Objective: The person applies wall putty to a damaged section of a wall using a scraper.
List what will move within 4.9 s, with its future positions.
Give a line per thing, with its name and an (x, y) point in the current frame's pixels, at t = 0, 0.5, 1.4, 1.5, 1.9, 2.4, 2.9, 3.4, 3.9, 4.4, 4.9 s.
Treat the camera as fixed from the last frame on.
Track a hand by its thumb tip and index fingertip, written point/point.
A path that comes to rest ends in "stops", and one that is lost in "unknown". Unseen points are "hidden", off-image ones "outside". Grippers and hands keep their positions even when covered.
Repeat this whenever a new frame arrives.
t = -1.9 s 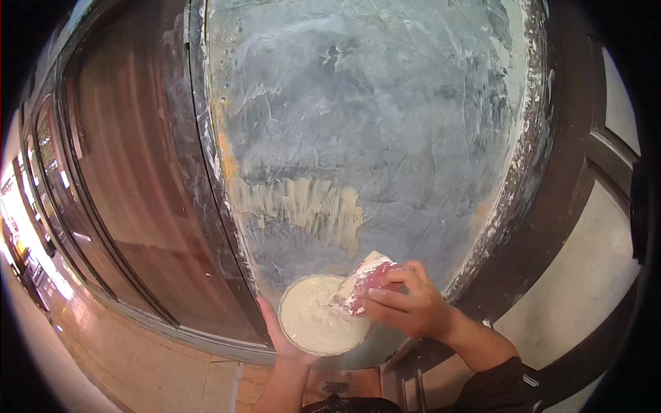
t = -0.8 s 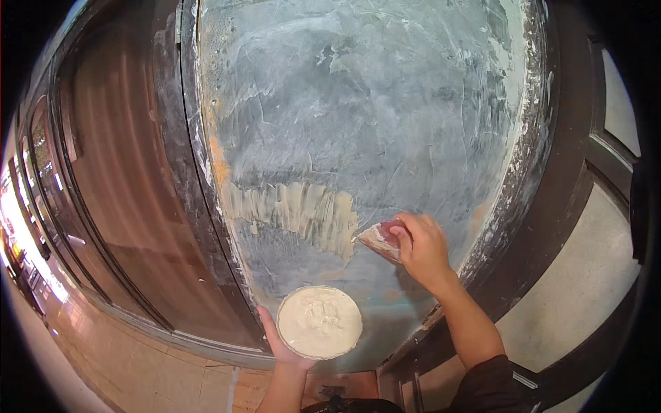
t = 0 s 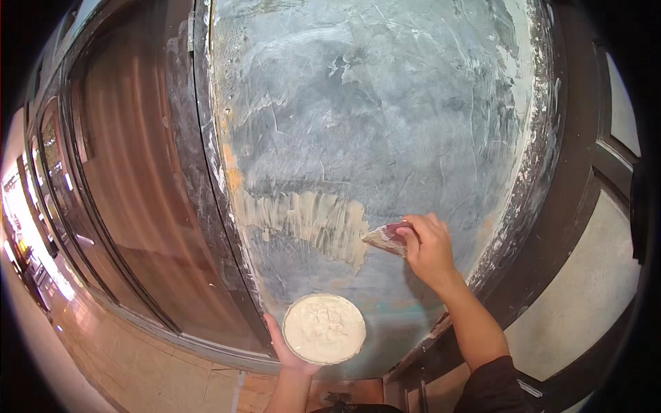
round tub of wall putty: (324, 329) (326, 327) (322, 328) (323, 329) (326, 329) (325, 335) (322, 334) (319, 320) (323, 320) (327, 322) (337, 322)
red putty scraper: (389, 237) (389, 242) (395, 235) (394, 247) (396, 240) (398, 232) (397, 215) (377, 282) (378, 282) (372, 278) (378, 274)
left hand: (264, 317)/(314, 299) (266, 314)/(317, 297) (264, 316)/(315, 299) (264, 317)/(315, 299) (267, 317)/(319, 300) (265, 321)/(317, 305) (262, 322)/(311, 304) (255, 305)/(311, 286) (259, 304)/(317, 286) (262, 306)/(319, 288) (275, 305)/(332, 290)
right hand: (401, 232)/(403, 222) (404, 235)/(405, 225) (409, 226)/(411, 219) (407, 236)/(408, 228) (409, 229)/(412, 222) (412, 223)/(413, 216) (412, 205)/(415, 197) (390, 302)/(380, 300) (383, 312)/(373, 310) (379, 307)/(371, 305) (386, 302)/(379, 301)

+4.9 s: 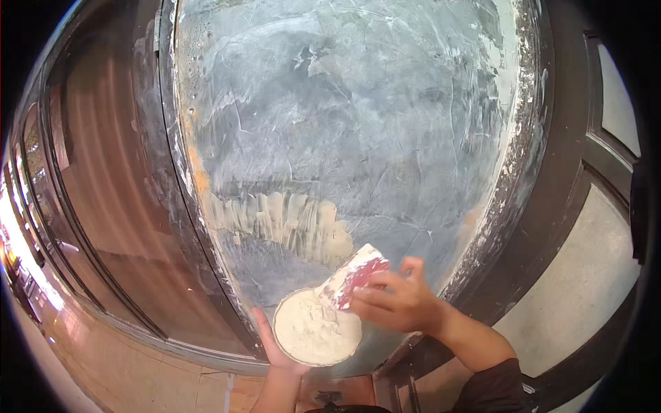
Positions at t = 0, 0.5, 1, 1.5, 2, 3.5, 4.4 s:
round tub of wall putty: (316, 326) (311, 330) (306, 331) (300, 333) (297, 334) (296, 342) (308, 351)
red putty scraper: (354, 277) (364, 266) (366, 263) (367, 259) (365, 265) (363, 269) (383, 286)
left hand: (251, 310)/(309, 293) (249, 316)/(301, 298) (244, 319)/(293, 300) (239, 320)/(290, 302) (236, 324)/(284, 304) (236, 330)/(288, 312) (222, 346)/(293, 310)
right hand: (364, 306)/(356, 305) (377, 265)/(380, 261) (378, 255)/(380, 247) (380, 251)/(382, 244) (378, 256)/(381, 250) (384, 266)/(383, 261) (403, 326)/(393, 327)

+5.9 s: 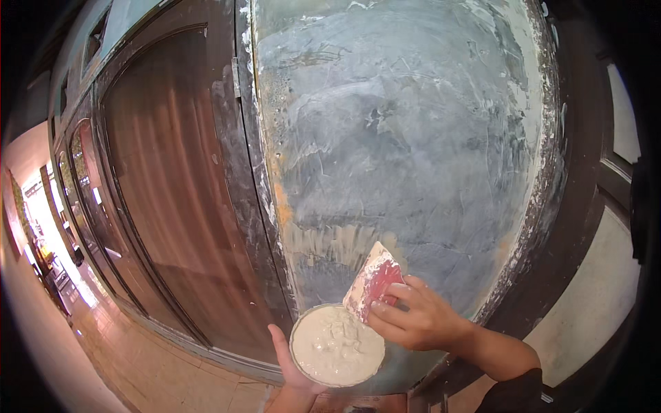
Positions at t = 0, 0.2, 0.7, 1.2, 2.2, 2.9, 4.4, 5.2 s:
round tub of wall putty: (337, 345) (328, 343) (328, 337) (330, 342) (345, 339) (359, 344) (369, 345) (368, 344)
red putty scraper: (374, 282) (380, 276) (425, 244) (415, 232) (402, 287) (413, 303) (405, 291) (407, 302)
left hand: (266, 327)/(330, 310) (263, 323)/(324, 310) (265, 320)/(321, 303) (264, 333)/(317, 310) (278, 337)/(333, 309) (289, 338)/(349, 310) (300, 337)/(359, 313) (306, 335)/(360, 314)
right hand: (386, 323)/(377, 315) (402, 292)/(394, 286) (431, 235)/(435, 221) (422, 225)/(426, 212) (422, 287)/(417, 283) (418, 338)/(414, 334) (409, 325)/(405, 322) (421, 339)/(415, 337)

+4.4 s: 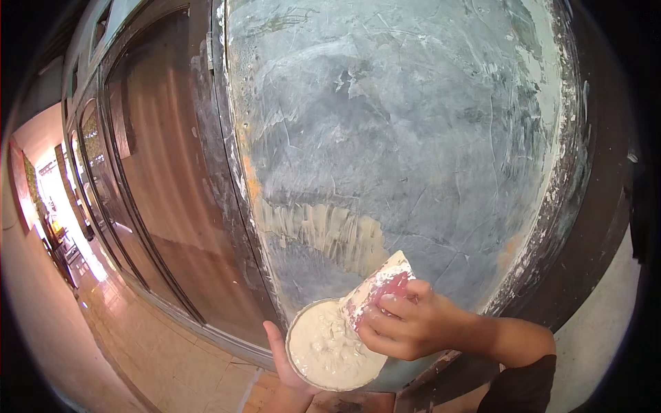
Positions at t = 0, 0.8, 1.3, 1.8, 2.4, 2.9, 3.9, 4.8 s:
red putty scraper: (378, 290) (381, 303) (409, 274) (410, 245) (406, 242) (409, 229) (409, 220) (402, 251)
right hand: (378, 331)/(372, 327) (391, 350)/(383, 347) (414, 315)/(406, 310) (420, 238)/(424, 227) (417, 232)/(420, 221) (420, 222)/(424, 210) (420, 214)/(425, 204) (416, 235)/(420, 225)

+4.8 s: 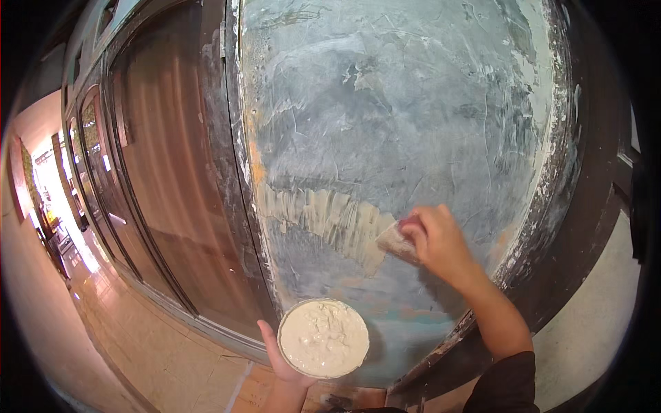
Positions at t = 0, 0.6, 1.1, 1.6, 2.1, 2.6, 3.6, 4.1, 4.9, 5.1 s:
round tub of wall putty: (323, 339) (303, 319) (305, 322) (312, 325) (320, 328) (331, 327) (315, 326) (313, 328) (316, 337) (317, 339)
red putty scraper: (399, 239) (383, 291) (384, 278) (381, 287) (373, 285) (376, 280) (393, 272) (395, 275) (388, 280) (391, 271)
left hand: (256, 323)/(314, 304) (234, 306)/(289, 282) (243, 304)/(302, 286) (247, 305)/(308, 288) (250, 306)/(316, 290) (260, 304)/(326, 291) (251, 308)/(309, 293) (249, 311)/(305, 295) (251, 319)/(310, 305) (252, 321)/(310, 304)
right hand: (412, 223)/(417, 214) (390, 319)/(382, 317) (403, 327)/(387, 313) (396, 331)/(382, 321) (386, 322)/(375, 310) (391, 306)/(377, 297) (401, 272)/(405, 267) (401, 273)/(407, 268) (398, 277)/(402, 271) (402, 270)/(406, 264)

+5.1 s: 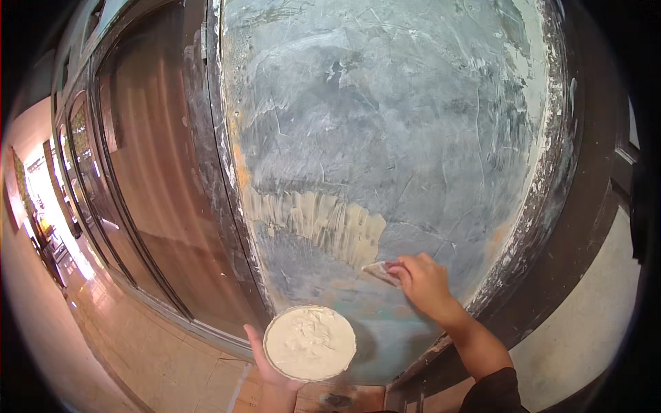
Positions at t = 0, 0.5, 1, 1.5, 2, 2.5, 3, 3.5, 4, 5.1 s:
round tub of wall putty: (310, 343) (311, 345) (295, 348) (282, 352) (270, 356) (260, 363) (263, 363) (266, 366) (265, 371) (296, 371)
red putty scraper: (383, 272) (382, 285) (396, 275) (402, 274) (403, 262) (400, 264) (395, 276) (393, 281) (387, 285) (359, 349)
left hand: (244, 326)/(301, 308) (245, 328)/(303, 311) (230, 331)/(287, 315) unknown
right hand: (394, 270)/(398, 264) (402, 297)/(401, 290) (405, 270)/(410, 261) (410, 262)/(416, 253) (414, 252)/(418, 247) (413, 256)/(415, 250) (406, 265)/(409, 260) (403, 270)/(405, 265) (397, 276)/(397, 271) (349, 327)/(348, 326)

